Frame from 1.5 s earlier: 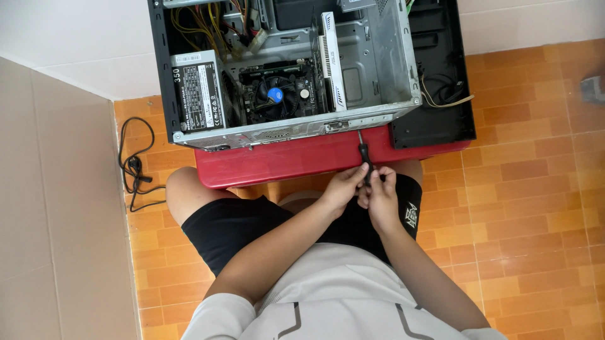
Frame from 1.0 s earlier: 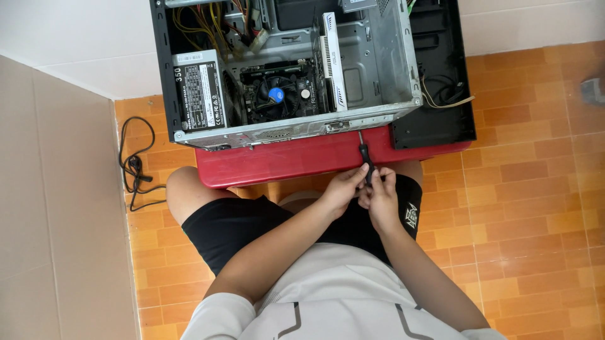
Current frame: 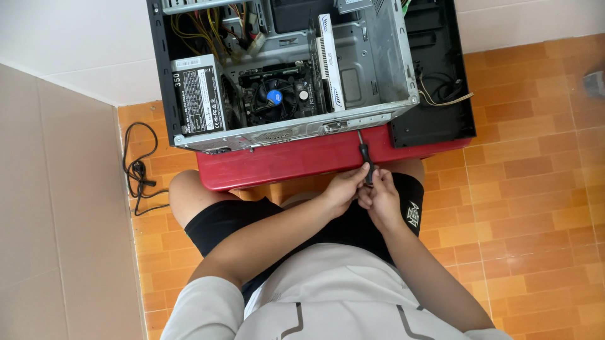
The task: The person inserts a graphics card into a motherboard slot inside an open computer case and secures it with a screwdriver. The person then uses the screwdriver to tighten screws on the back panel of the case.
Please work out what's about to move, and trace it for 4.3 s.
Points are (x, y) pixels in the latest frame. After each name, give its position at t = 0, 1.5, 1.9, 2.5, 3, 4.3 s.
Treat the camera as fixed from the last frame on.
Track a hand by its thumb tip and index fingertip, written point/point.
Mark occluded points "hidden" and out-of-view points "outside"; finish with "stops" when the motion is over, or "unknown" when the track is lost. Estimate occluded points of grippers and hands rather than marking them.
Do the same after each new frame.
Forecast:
left hand: (372, 160)/(370, 181) (367, 158)/(365, 179) (368, 157)/(362, 179) (366, 159)/(365, 183) (367, 163)/(368, 185) (369, 158)/(374, 169)

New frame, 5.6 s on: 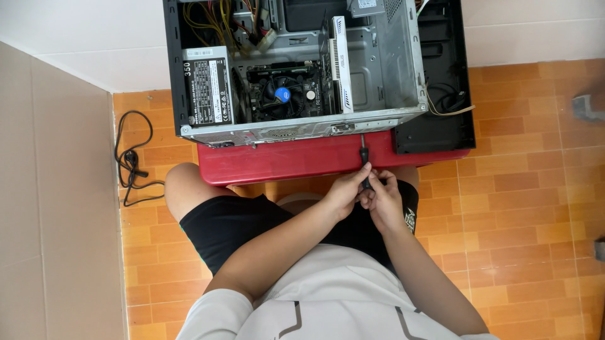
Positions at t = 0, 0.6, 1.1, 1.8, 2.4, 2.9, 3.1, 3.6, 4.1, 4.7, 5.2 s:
black-handled screwdriver: (365, 159) (366, 160) (370, 165) (372, 164) (372, 164) (371, 168) (369, 169) (364, 171) stops
left hand: (375, 159)/(375, 179) (372, 162)/(378, 179) (362, 165)/(353, 164) (362, 146)/(360, 135) (357, 146)/(355, 137) (355, 146)/(355, 139) (355, 145)/(356, 142) (350, 147)/(352, 141) (342, 147)/(348, 140) (345, 149)/(350, 140) (347, 150)/(352, 140)
right hand: (372, 174)/(379, 176) (373, 176)/(379, 177) (371, 179)/(376, 171) (371, 181)/(372, 165) (372, 179)/(371, 166) (372, 182)/(370, 170) (372, 183)/(369, 172) (373, 184)/(366, 172) (370, 184)/(362, 172) stops

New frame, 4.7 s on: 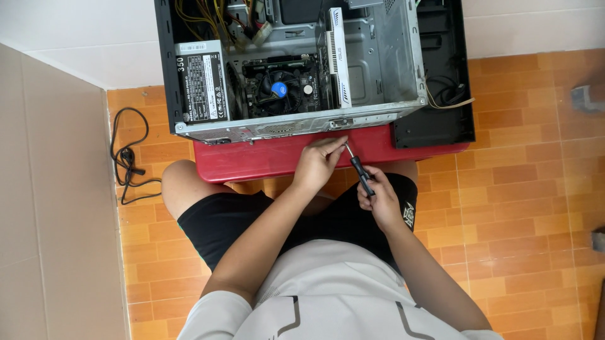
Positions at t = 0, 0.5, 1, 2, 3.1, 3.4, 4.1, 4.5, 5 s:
black-handled screwdriver: (359, 169) (360, 167) (357, 163) (355, 163) (355, 159) stops
left hand: (343, 148)/(349, 138) (345, 149)/(351, 138) (346, 147)/(355, 134) (348, 159)/(353, 133) (361, 167)/(356, 170) (361, 166)/(356, 169) (359, 162)/(364, 182) (360, 166)/(362, 180) (357, 165)/(362, 177)
right hand: (368, 182)/(362, 169) (367, 181)/(361, 167) (362, 175)/(358, 164) (359, 172)/(356, 161) (368, 166)/(363, 168) (369, 174)/(368, 172) (364, 175)/(363, 176) stops

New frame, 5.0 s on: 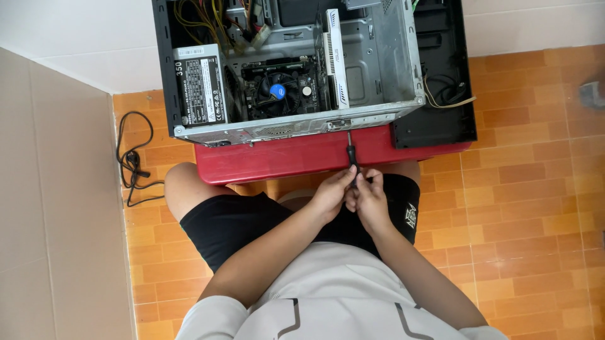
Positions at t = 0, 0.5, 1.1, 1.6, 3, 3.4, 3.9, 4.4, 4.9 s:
right hand: (362, 175)/(363, 176) (362, 173)/(363, 175) (364, 171)/(363, 174) (362, 173)/(365, 176) (368, 167)/(363, 172) (371, 168)/(366, 172) (370, 168)/(367, 170) (365, 172)/(366, 173) (364, 174)/(365, 175)

